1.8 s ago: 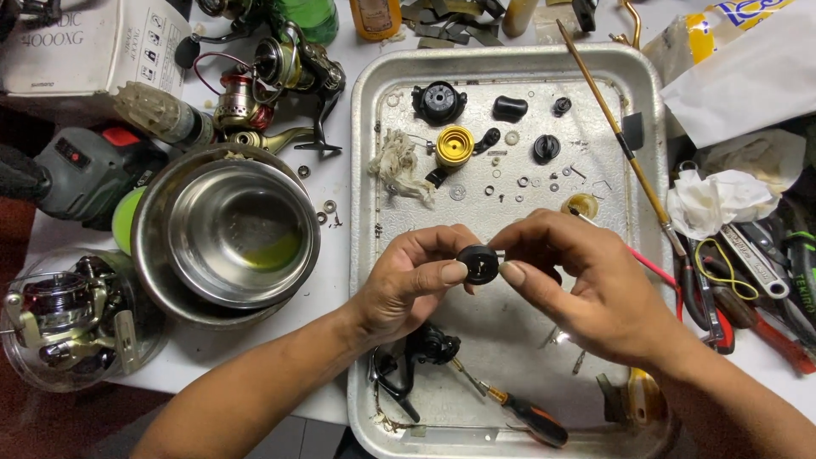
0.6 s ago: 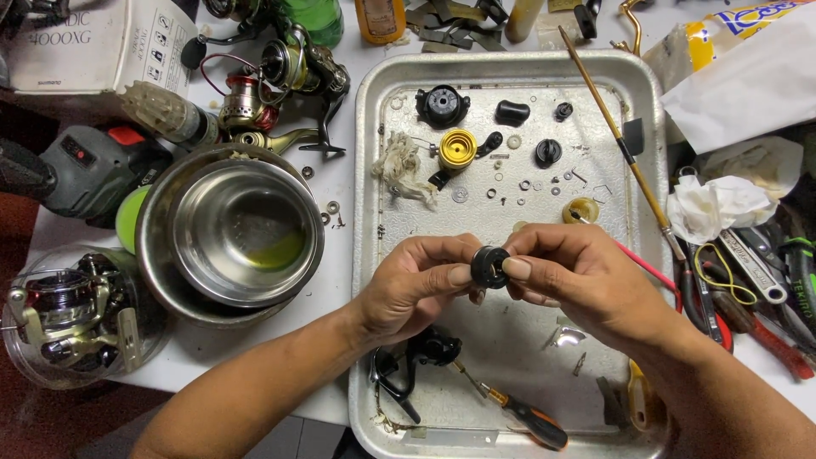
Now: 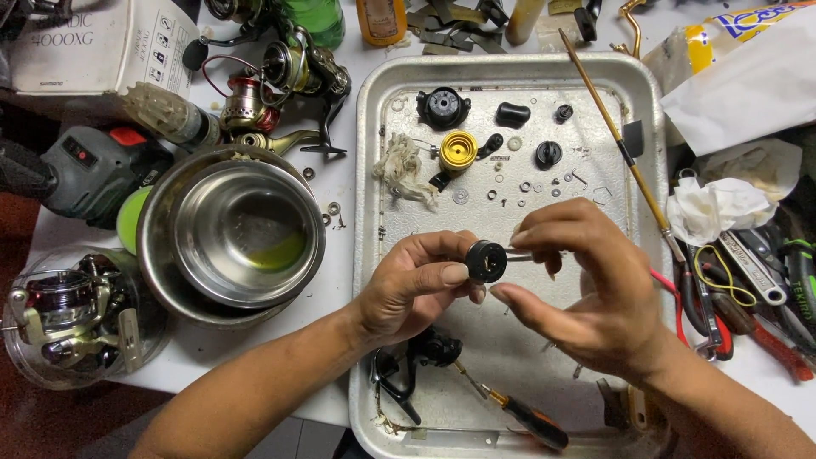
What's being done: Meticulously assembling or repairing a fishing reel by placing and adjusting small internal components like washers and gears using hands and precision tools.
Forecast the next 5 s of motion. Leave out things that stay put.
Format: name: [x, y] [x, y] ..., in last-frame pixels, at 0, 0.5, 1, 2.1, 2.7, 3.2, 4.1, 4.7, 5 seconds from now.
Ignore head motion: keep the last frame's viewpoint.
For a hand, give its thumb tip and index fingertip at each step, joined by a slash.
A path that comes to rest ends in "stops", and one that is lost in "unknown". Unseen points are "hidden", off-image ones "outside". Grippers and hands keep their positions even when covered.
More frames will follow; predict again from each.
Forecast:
black ring-shaped clutch cover: [486, 261] [487, 267] [486, 266] [493, 272] [493, 273] [496, 276] [563, 228] [528, 256] [525, 254]
left hand: [460, 274]/[477, 261] [461, 279]/[476, 267] [467, 280]/[492, 237] [465, 274]/[485, 246] [464, 269]/[485, 248] [464, 264]/[485, 245] stops
right hand: [496, 290]/[517, 242] [492, 288]/[498, 267] [488, 287]/[495, 268] [491, 298]/[505, 245] [495, 291]/[500, 246] [499, 303]/[503, 247] [557, 255]/[574, 193] [526, 274]/[534, 227] [522, 276]/[537, 224]

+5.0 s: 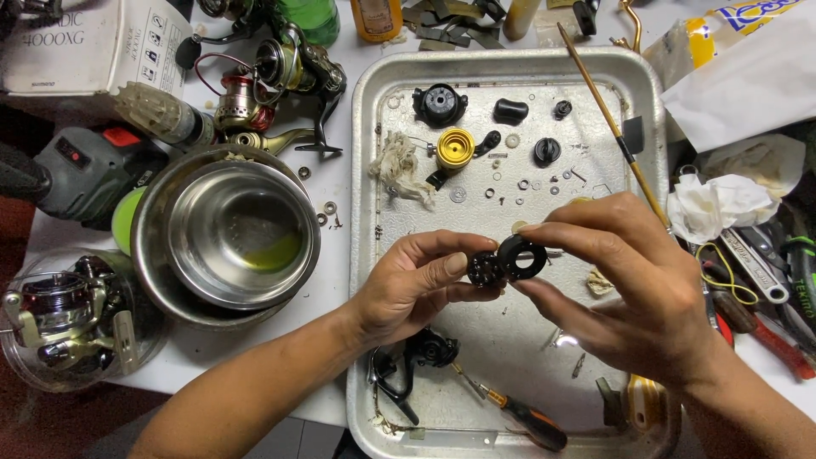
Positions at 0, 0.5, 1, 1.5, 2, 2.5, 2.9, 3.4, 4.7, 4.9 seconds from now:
black ring-shaped clutch cover: [522, 256] [547, 237] [555, 196] [516, 212] [536, 221] [534, 233] [522, 235] [504, 244] [490, 248] [480, 243]
black round roller clutch body: [483, 269] [485, 268] [484, 268] [481, 272] [482, 267] [487, 248] [484, 239] [486, 233] [489, 249] [480, 244]
left hand: [462, 265]/[487, 246] [463, 261]/[486, 246] [462, 270]/[485, 211] [457, 271]/[485, 208] [460, 267]/[487, 233] [468, 253]/[488, 224] [467, 245]/[482, 215] [455, 251]/[484, 211] [479, 258]/[487, 216] [470, 251]/[475, 205]
right hand: [518, 279]/[533, 226] [540, 270]/[560, 212] [552, 218]/[561, 174] [513, 234]/[522, 192] [533, 241]/[541, 195] [527, 249]/[549, 212] [503, 252]/[543, 217] [484, 265]/[523, 227] [481, 267]/[509, 241] [485, 269]/[505, 221]

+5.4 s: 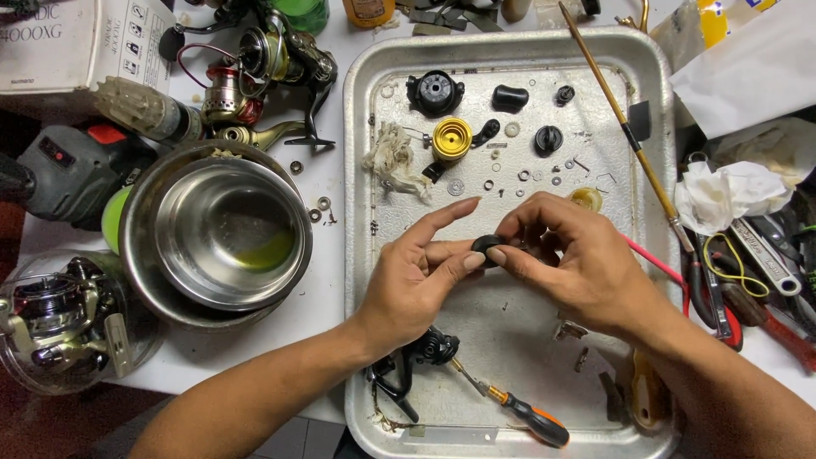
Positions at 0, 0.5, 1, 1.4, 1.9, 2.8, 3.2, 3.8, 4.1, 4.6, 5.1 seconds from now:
left hand: [480, 258]/[476, 200] [475, 253]/[480, 245] [477, 259]/[483, 251] [476, 257]/[477, 243] [462, 250]/[476, 235] [467, 248]/[460, 248] [471, 255]/[467, 253] [472, 260]/[467, 252] [472, 258]/[465, 251] [474, 273]/[467, 259] [474, 272]/[477, 253]
right hand: [495, 254]/[504, 243] [500, 252]/[502, 248] [501, 255]/[503, 254] [499, 255]/[503, 252] [499, 257]/[507, 260] [492, 275]/[492, 264] [503, 261]/[497, 255] [501, 260]/[488, 250] [502, 256]/[492, 246] [508, 261]/[490, 250] [512, 260]/[504, 255]

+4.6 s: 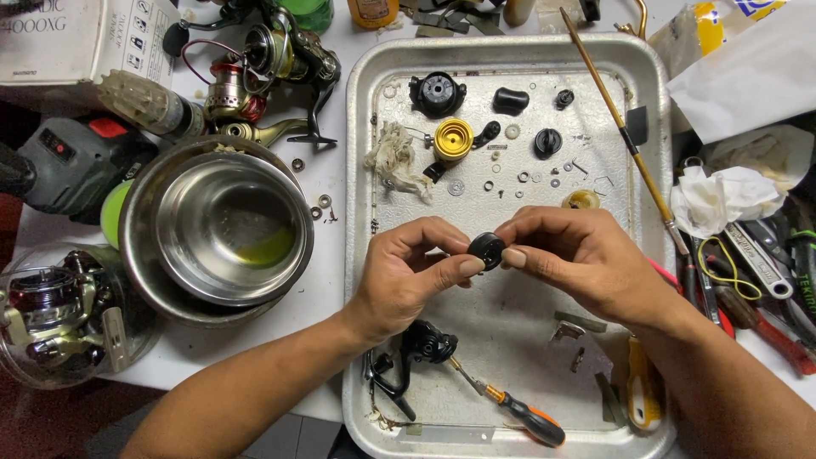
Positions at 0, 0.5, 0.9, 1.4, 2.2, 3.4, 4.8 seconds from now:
black ring-shaped clutch cover: [486, 250] [492, 253] [489, 276] [486, 276] [489, 261] [491, 253] [486, 247]
black round roller clutch body: [486, 251] [492, 255] [489, 278] [486, 277] [489, 263] [491, 255] [486, 248]
left hand: [474, 269]/[468, 256] [474, 269]/[477, 250] [474, 291]/[486, 273] [472, 290]/[478, 273] [472, 276]/[476, 259] [472, 267]/[475, 251] [471, 253]/[471, 243]
right hand: [508, 259]/[490, 247] [511, 257]/[504, 252] [512, 279]/[503, 274] [509, 276]/[502, 272] [512, 269]/[505, 259] [511, 264]/[509, 257] [483, 270]/[488, 227]

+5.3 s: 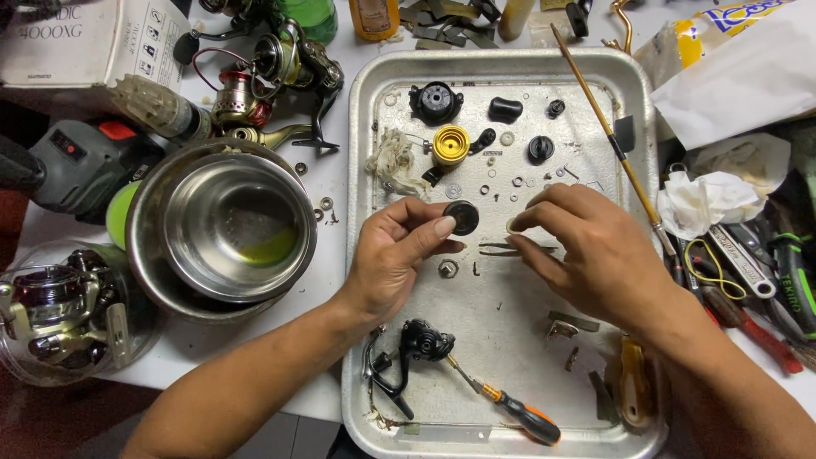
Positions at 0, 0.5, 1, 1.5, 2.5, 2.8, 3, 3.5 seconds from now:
black ring-shaped clutch cover: [460, 218] [451, 218] [451, 220] [465, 238] [476, 264] stops
black round roller clutch body: [460, 219] [451, 219] [451, 221] [465, 240] [476, 266] stops
left hand: [447, 226]/[445, 216] [441, 224]/[431, 217] [445, 226]/[430, 221] [449, 240]/[444, 236] [458, 274]/[448, 268] [459, 272]/[451, 267] [458, 268]/[449, 269] [451, 263]/[445, 263]
right hand: [510, 240]/[524, 228] [507, 250]/[513, 234] [516, 305]/[519, 299] [510, 312]/[500, 304] [491, 289]/[483, 276] [494, 287]/[485, 275] [503, 287]/[496, 268] [526, 251]/[528, 239]

